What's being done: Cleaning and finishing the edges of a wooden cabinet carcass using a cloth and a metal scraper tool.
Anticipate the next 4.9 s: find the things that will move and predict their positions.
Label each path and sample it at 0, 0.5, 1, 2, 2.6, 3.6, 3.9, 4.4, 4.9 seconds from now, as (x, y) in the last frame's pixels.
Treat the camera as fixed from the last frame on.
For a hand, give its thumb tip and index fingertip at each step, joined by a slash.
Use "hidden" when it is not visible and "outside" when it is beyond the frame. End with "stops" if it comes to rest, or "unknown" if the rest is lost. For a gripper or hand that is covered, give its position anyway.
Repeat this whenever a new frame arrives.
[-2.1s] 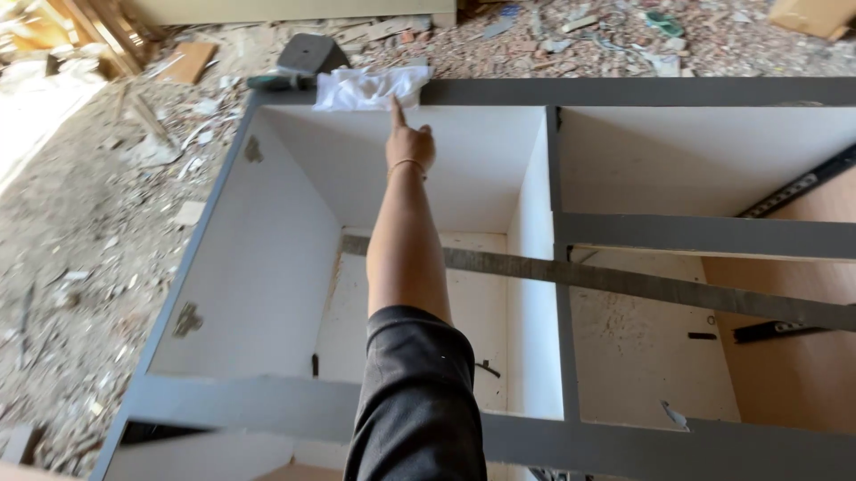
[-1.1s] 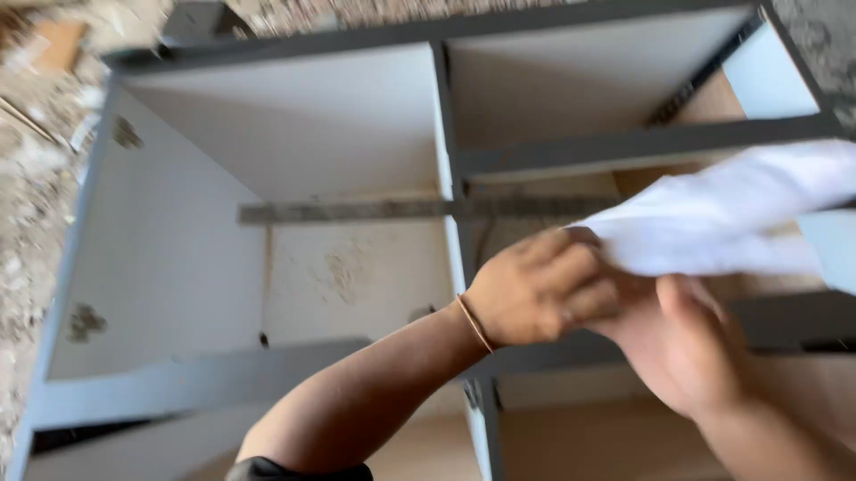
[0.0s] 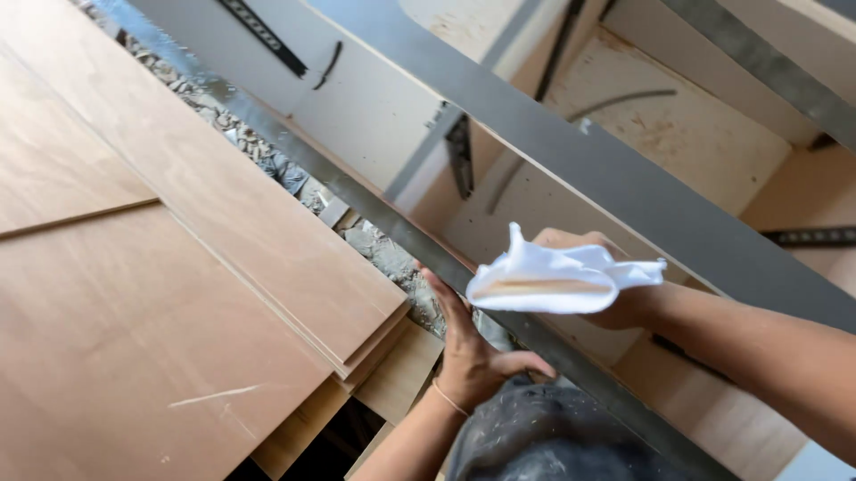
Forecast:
white cloth-wrapped wooden block: (551, 278) (438, 167) (594, 258) outside outside outside outside outside outside
left hand: (545, 377)/(426, 279) (557, 377)/(428, 278) (626, 406)/(502, 310) outside/(638, 452) outside outside/(841, 453) outside outside outside
right hand: (541, 240)/(528, 219) (464, 212)/(447, 190) (601, 296)/(571, 269) outside outside outside outside outside outside

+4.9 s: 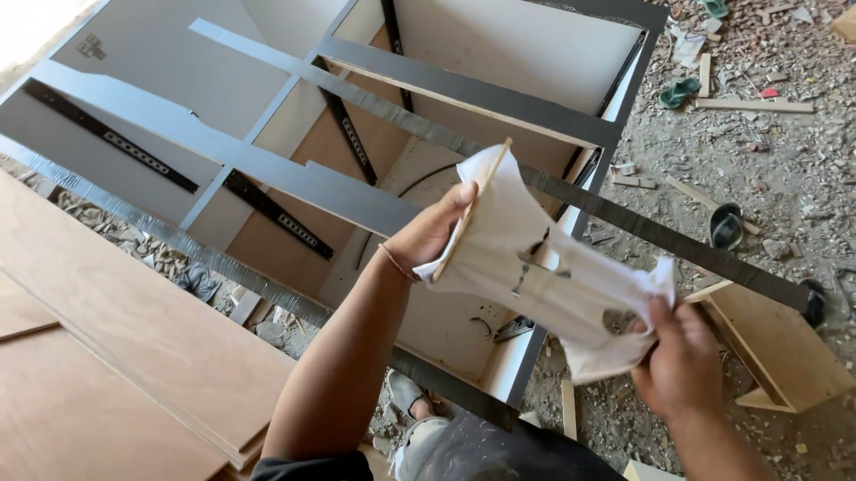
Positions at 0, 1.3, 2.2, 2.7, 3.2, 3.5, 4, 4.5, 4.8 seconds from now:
white cloth-wrapped wooden block: (515, 247) (581, 258) (751, 296) (803, 374) (750, 340) (719, 328) (640, 311) (628, 315) (657, 341)
left hand: (464, 184)/(506, 192) (541, 235)/(517, 227) (668, 232)/(635, 269) (693, 276)/(653, 269) (692, 400)/(717, 379) (711, 392)/(722, 357) (647, 323)/(668, 331) (668, 330)/(624, 286) (654, 368)/(622, 313)
right hand: (664, 302)/(646, 304) (590, 241)/(559, 244) (637, 308)/(617, 301) (670, 373)/(653, 360) (725, 345)/(703, 331) (743, 333)/(717, 317) (691, 317)/(667, 291) (688, 333)/(687, 287) (668, 332)/(739, 283)

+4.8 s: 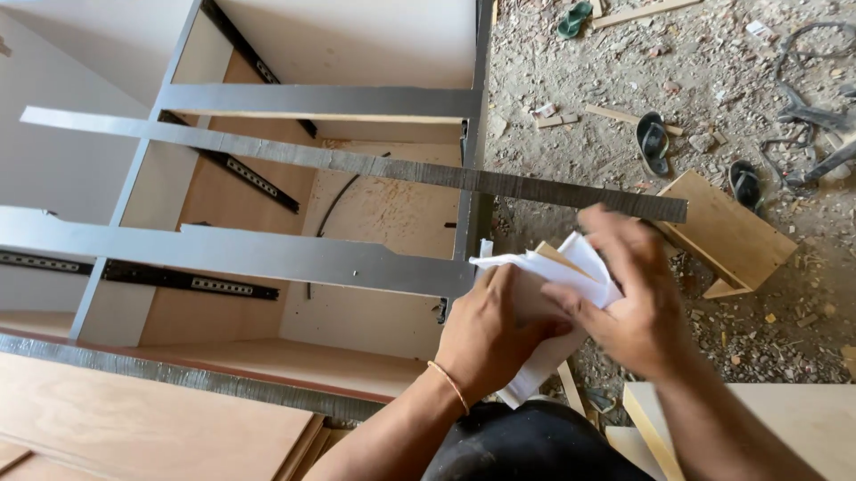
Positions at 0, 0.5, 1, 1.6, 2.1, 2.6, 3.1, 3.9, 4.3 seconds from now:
white cloth-wrapped wooden block: (555, 294) (545, 334) (597, 313) (512, 248) (515, 228) (538, 196) (476, 228) (412, 221) (401, 224)
left hand: (562, 321)/(523, 274) (559, 370)/(539, 319) (571, 341)/(567, 291) (508, 231)/(491, 214) (505, 212)/(488, 192) (517, 229)/(501, 206) (449, 240)/(464, 226) (380, 245)/(384, 213) (403, 255)/(413, 225)
right hand: (558, 284)/(606, 211) (585, 279)/(583, 286) (615, 334)/(577, 270) (609, 319)/(597, 315) (635, 204)/(611, 227) (545, 253)/(550, 241) (426, 409)/(466, 295) (496, 288)/(491, 273) (468, 312)/(463, 294)

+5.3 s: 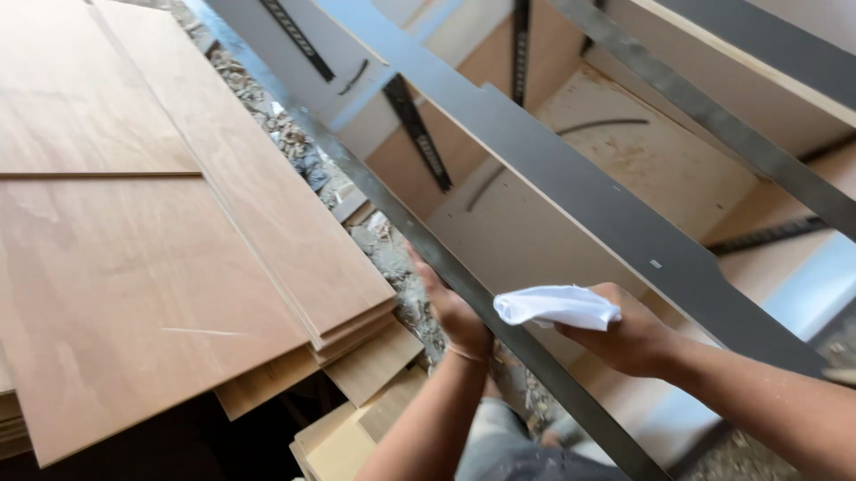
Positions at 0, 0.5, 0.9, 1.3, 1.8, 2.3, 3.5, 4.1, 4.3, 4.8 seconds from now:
white cloth-wrapped wooden block: (556, 309) (360, 131) (408, 155) (571, 296) (692, 400) (828, 449) outside (659, 279) (590, 225) (620, 256)
left hand: (418, 271)/(414, 235) (422, 283)/(405, 247) (431, 281)/(413, 247) (435, 257)/(416, 226) (414, 243)/(400, 215) (434, 257)/(422, 224) (509, 282)/(468, 239) (522, 291)/(471, 236) (528, 295)/(478, 238) (354, 129)/(348, 110)
right hand: (553, 328)/(536, 320) (379, 162)/(371, 151) (416, 185)/(398, 156) (577, 319)/(561, 313) (680, 411)/(641, 397) (800, 459)/(737, 427) (838, 443)/(758, 407) (635, 306)/(620, 291) (575, 256)/(566, 243) (587, 275)/(573, 254)

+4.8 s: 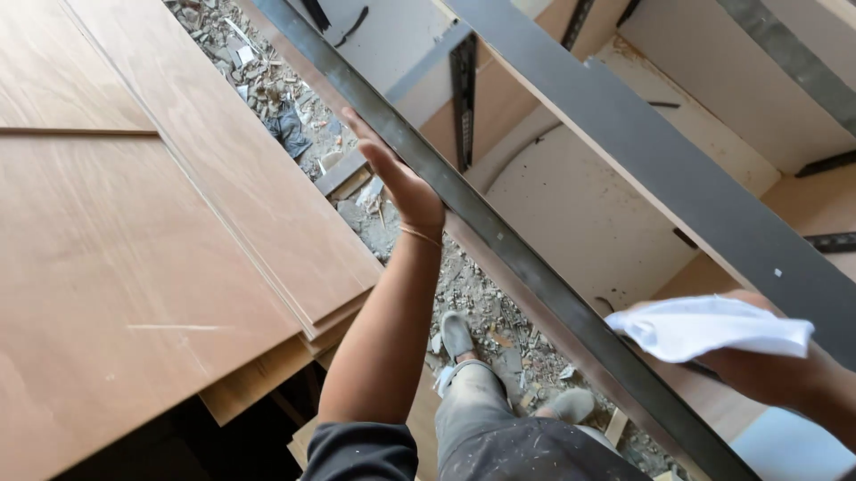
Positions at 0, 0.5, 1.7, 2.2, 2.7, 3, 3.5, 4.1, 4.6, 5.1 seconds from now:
white cloth-wrapped wooden block: (706, 329) (523, 162) (476, 107) outside (401, 21) outside outside outside outside outside
left hand: (373, 159)/(351, 118) (400, 191)/(379, 139) outside outside outside outside outside outside outside outside
right hand: (663, 345)/(642, 315) (508, 194)/(497, 172) (463, 128)/(458, 122) (338, 19)/(337, 20) (362, 19)/(360, 22) outside outside outside outside outside

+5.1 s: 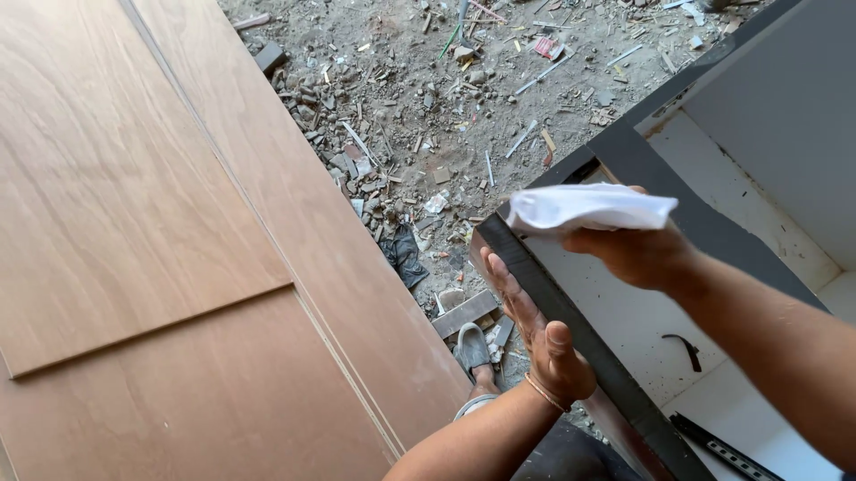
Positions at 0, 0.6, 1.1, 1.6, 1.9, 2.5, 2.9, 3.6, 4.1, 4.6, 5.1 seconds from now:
white cloth-wrapped wooden block: (588, 210) (688, 332) outside (542, 248) (516, 228) (645, 357) (703, 442) outside outside outside outside
left hand: (549, 327)/(492, 257) (509, 269)/(470, 213) (397, 190)/(417, 159) (443, 237)/(470, 216) (450, 245)/(473, 226) (505, 348)/(486, 286) (573, 439)/(539, 356) outside outside outside outside
right hand: (568, 241)/(559, 213) (678, 363)/(671, 362) (668, 378)/(661, 369) (546, 277)/(536, 264) (532, 255)/(522, 245) (641, 382)/(639, 377) (705, 474)/(697, 463) outside outside outside outside

